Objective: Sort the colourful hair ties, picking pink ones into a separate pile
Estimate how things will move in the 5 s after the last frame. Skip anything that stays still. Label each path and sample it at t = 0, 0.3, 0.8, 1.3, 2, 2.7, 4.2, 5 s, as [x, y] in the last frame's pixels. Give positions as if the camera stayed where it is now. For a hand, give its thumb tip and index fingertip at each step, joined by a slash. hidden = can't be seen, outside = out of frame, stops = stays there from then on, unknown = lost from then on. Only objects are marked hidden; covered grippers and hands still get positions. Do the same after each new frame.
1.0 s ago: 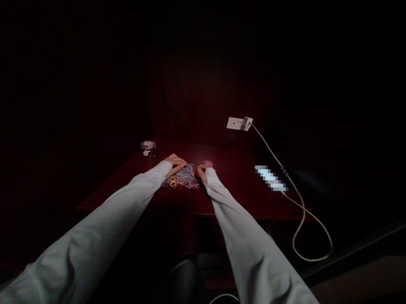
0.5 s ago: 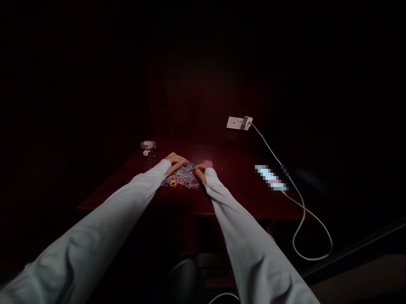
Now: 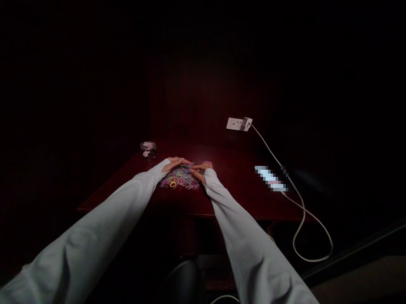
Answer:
left hand: [184, 158]/[191, 164] [184, 159]/[190, 164] [185, 158]/[188, 165] [187, 170]/[190, 166] [188, 171]/[185, 172] [186, 170]/[185, 167] [187, 164]/[184, 168] [189, 166]/[189, 169]

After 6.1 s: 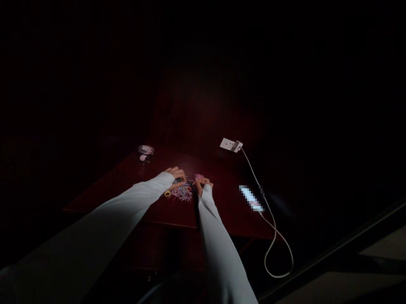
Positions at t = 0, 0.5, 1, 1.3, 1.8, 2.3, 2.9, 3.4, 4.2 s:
right hand: [195, 176]/[193, 184] [190, 177]/[187, 184] [193, 174]/[190, 178] [187, 176]/[188, 180] unknown

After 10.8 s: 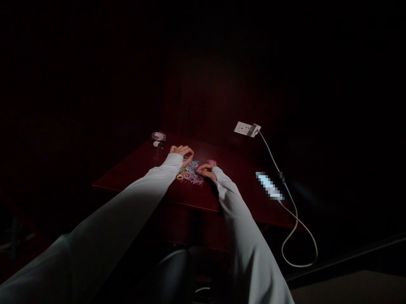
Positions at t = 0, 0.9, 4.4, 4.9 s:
left hand: [191, 156]/[193, 156] [190, 156]/[192, 156] [197, 168]/[195, 170] [197, 169]/[196, 170]
right hand: [197, 170]/[199, 171] [182, 178]/[186, 174] unknown

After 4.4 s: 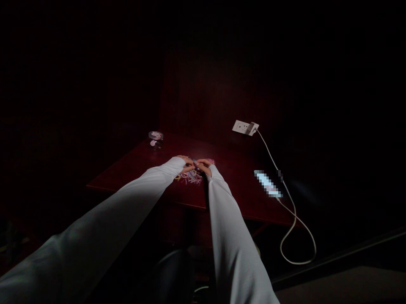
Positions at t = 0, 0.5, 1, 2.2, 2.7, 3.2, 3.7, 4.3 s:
pink hair tie: [195, 163] [196, 163] [221, 161] [216, 167] [213, 164] hidden hidden hidden
left hand: [194, 167]/[192, 169] [194, 168]/[193, 170] [194, 161]/[193, 162] [191, 159]/[190, 161] [191, 159]/[189, 162] [187, 149]/[185, 157] [182, 142]/[181, 154] [183, 144]/[182, 156]

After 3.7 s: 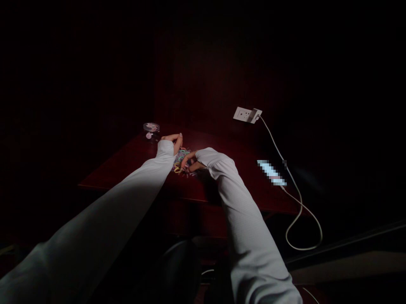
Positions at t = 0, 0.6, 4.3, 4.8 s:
left hand: [180, 133]/[180, 146] [182, 135]/[181, 147] [193, 143]/[186, 153] [193, 143]/[186, 153]
right hand: [191, 170]/[184, 170] [189, 174]/[185, 173] [191, 165]/[188, 177] [189, 168]/[190, 183]

